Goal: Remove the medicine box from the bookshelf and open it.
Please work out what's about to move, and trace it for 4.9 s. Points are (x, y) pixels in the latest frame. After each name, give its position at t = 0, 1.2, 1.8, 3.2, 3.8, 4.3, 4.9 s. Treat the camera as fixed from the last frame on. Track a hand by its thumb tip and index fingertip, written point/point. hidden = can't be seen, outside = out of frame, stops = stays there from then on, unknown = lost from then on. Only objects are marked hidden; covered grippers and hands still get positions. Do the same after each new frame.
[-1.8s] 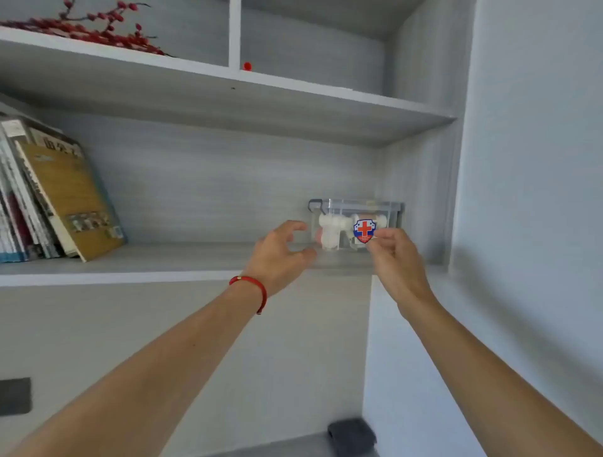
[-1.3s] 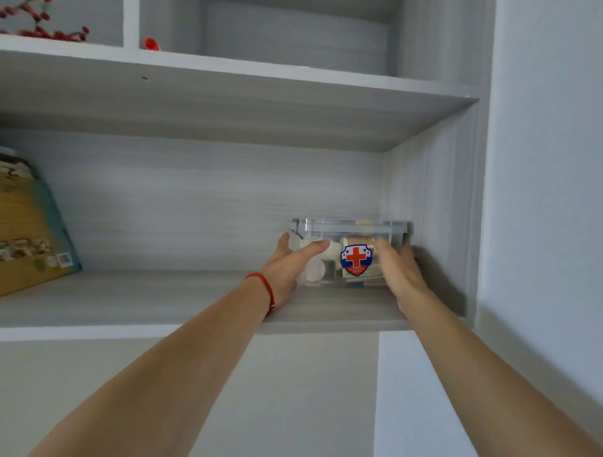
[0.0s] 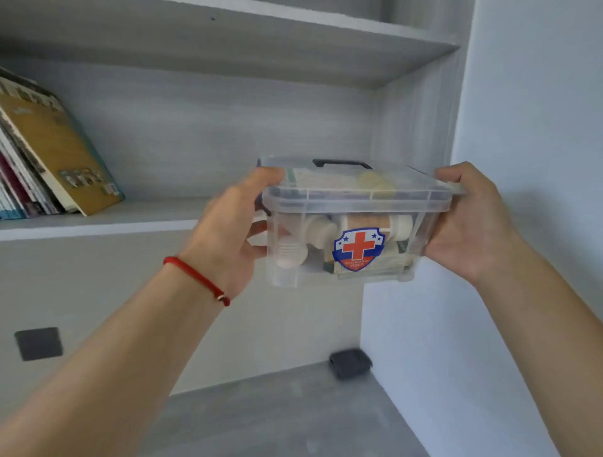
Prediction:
clear plastic medicine box with red cross sticker: (351, 240) outside outside stops
clear plastic lid with dark handle: (356, 181) outside outside outside outside outside (280, 390)
gray-blue compartment tray of medicines: (356, 199) outside stops
left hand: (286, 174)/(287, 188) outside outside outside outside outside (229, 394)/(235, 401)
right hand: (429, 179)/(402, 177) outside (352, 456)/outside outside/(279, 450) outside/(285, 439) (329, 453)/outside (313, 375)/(315, 380)

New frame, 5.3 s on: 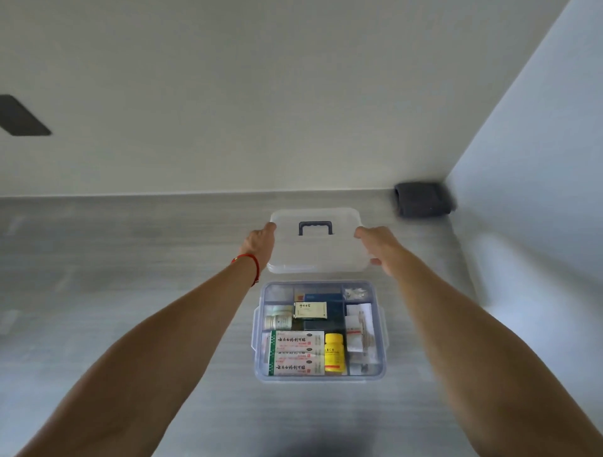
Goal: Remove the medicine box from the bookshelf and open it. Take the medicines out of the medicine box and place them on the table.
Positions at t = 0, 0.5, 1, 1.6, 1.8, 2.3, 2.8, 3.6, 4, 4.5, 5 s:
clear plastic lid with dark handle: (316, 240) (315, 248) (307, 272) (307, 272) (307, 272) (307, 272) (307, 272) (307, 272) (307, 272) hidden hidden
gray-blue compartment tray of medicines: (320, 330) (320, 330) (320, 330) (321, 327) (321, 326) (321, 326) (321, 326) (320, 233) (319, 242) (317, 248) (316, 250)
left hand: (272, 224)/(271, 235) (261, 234)/(274, 248) (269, 285)/(266, 261) (261, 329)/(255, 298) (263, 334)/(262, 304) (257, 346)/(271, 305) (261, 340)/(264, 306) (266, 237)/(268, 229) (280, 232)/(281, 235) (273, 233)/(278, 239) (271, 339)/(288, 324)
right hand: (356, 233)/(359, 240) (355, 250)/(358, 255) (381, 266)/(377, 254) (370, 307)/(375, 293) (372, 315)/(376, 302) (374, 315)/(378, 317) (370, 308)/(364, 304) (374, 233)/(363, 234) (361, 239)/(355, 239) (359, 245)/(353, 243) (347, 321)/(344, 310)

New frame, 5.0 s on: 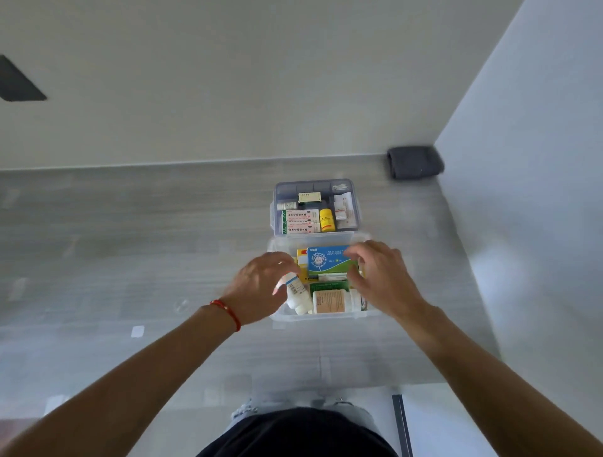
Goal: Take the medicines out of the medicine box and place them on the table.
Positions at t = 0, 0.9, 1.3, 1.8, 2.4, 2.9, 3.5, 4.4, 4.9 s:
pill bottle with tan label: (336, 302) (356, 275) (402, 278) (403, 268) (408, 273) stops
white pill bottle with blue print: (298, 295) (298, 295) (298, 295) (301, 298) (334, 285) (447, 284) (423, 296) stops
green and white medicine carton: (330, 287) (330, 287) (330, 287) (330, 287) (330, 287) (330, 287) (330, 287) (334, 296) (398, 274)
left hand: (281, 283)/(296, 270) (280, 299)/(299, 284) (277, 299)/(298, 282) (286, 291)/(307, 276) (325, 297)/(329, 265) (322, 304)/(323, 292) (322, 305)/(315, 293) (317, 301)/(321, 278) (302, 268)/(312, 270)
right hand: (349, 265)/(346, 257) (356, 284)/(362, 264) (395, 286)/(408, 261) (401, 277)/(413, 251) (357, 291)/(371, 265) (432, 284)/(455, 269) (419, 292)/(439, 271) (339, 292)/(340, 283) (408, 261)/(409, 252)

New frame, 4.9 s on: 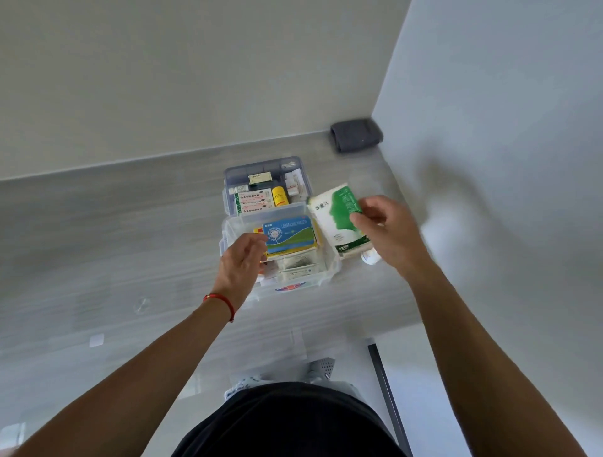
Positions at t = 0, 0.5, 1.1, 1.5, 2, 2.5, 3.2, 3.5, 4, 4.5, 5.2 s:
green and white medicine carton: (340, 221) (403, 280) (400, 286) (400, 286) (400, 286) (400, 286) (400, 286) (400, 286) hidden hidden hidden
blue and green medicine carton: (288, 235) (288, 235) (288, 235) (288, 235) (365, 245) (403, 277) (425, 280) stops
yellow medicine carton: (286, 251) (286, 251) (286, 251) (286, 251) (286, 251) (286, 251) (305, 238) (297, 233) (297, 229) (335, 238) (411, 278)
left hand: (258, 241)/(269, 242) (297, 256)/(302, 256) (268, 252)/(270, 233) (281, 249)/(284, 228) (359, 269)/(348, 233) (277, 252)/(286, 239) (267, 257)/(275, 231) (271, 255)/(274, 230) (260, 254)/(270, 229) (280, 250)/(301, 224) (314, 263)/(326, 250)
right hand: (355, 217)/(355, 209) (402, 287)/(399, 284) (373, 239)/(367, 236) (352, 242)/(345, 240) (369, 246)/(375, 237) (412, 275)/(417, 277) (398, 270)/(393, 257) (375, 270)/(368, 258) (328, 222)/(322, 220) (354, 241)/(358, 233) (431, 274)/(421, 252)

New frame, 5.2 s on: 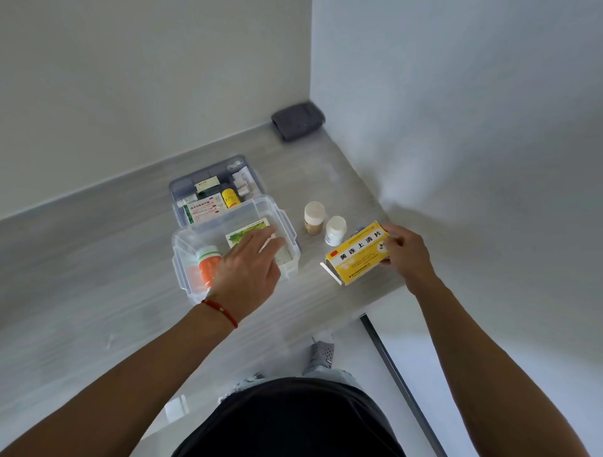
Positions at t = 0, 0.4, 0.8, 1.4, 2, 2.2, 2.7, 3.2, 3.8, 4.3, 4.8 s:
yellow medicine carton: (360, 253) (351, 240) stops
white medicine carton with green landscape picture: (249, 235) (249, 235) (249, 235) (248, 234) (254, 236) (254, 235) (261, 212) (371, 296) (364, 272) (370, 265) (370, 265)
left hand: (270, 258)/(280, 242) (227, 265)/(233, 257) (264, 272)/(257, 245) (244, 248)/(234, 238) (250, 240)/(246, 239) (248, 231)/(231, 236) (244, 213)/(242, 211) (291, 244)/(299, 235) (258, 247)/(264, 243) (261, 270)/(252, 237) (264, 266)/(258, 247)
right hand: (391, 242)/(378, 224) (383, 231)/(380, 224) (301, 229)/(290, 222) (307, 236)/(297, 230) (293, 247)/(283, 241) (293, 249)/(283, 242) (271, 240)/(284, 186) (374, 321)/(370, 274) (368, 292)/(380, 248) (287, 236)/(281, 224) (303, 231)/(294, 226)

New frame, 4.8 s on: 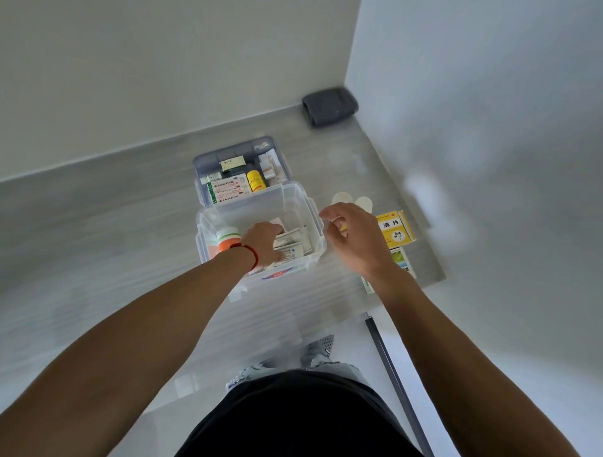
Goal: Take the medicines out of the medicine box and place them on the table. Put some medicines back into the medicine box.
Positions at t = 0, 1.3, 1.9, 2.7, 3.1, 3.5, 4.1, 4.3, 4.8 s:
bunch of white and green medicine sachets: (288, 239) (336, 284) (333, 290) (333, 290) (333, 290) (333, 290) hidden hidden hidden
small white medicine carton with red stripe: (290, 253) (290, 253) (274, 244) (259, 231) (162, 279) outside outside outside outside
left hand: (285, 254)/(278, 234) (341, 296)/(339, 293) (260, 277)/(274, 272) (248, 241)/(249, 235) (142, 292)/(154, 280) outside outside outside outside
right hand: (332, 224)/(323, 217) (355, 288)/(354, 282) (278, 232)/(275, 237) (259, 249)/(247, 216) (194, 259)/(185, 254) (32, 366)/(18, 363) outside outside outside

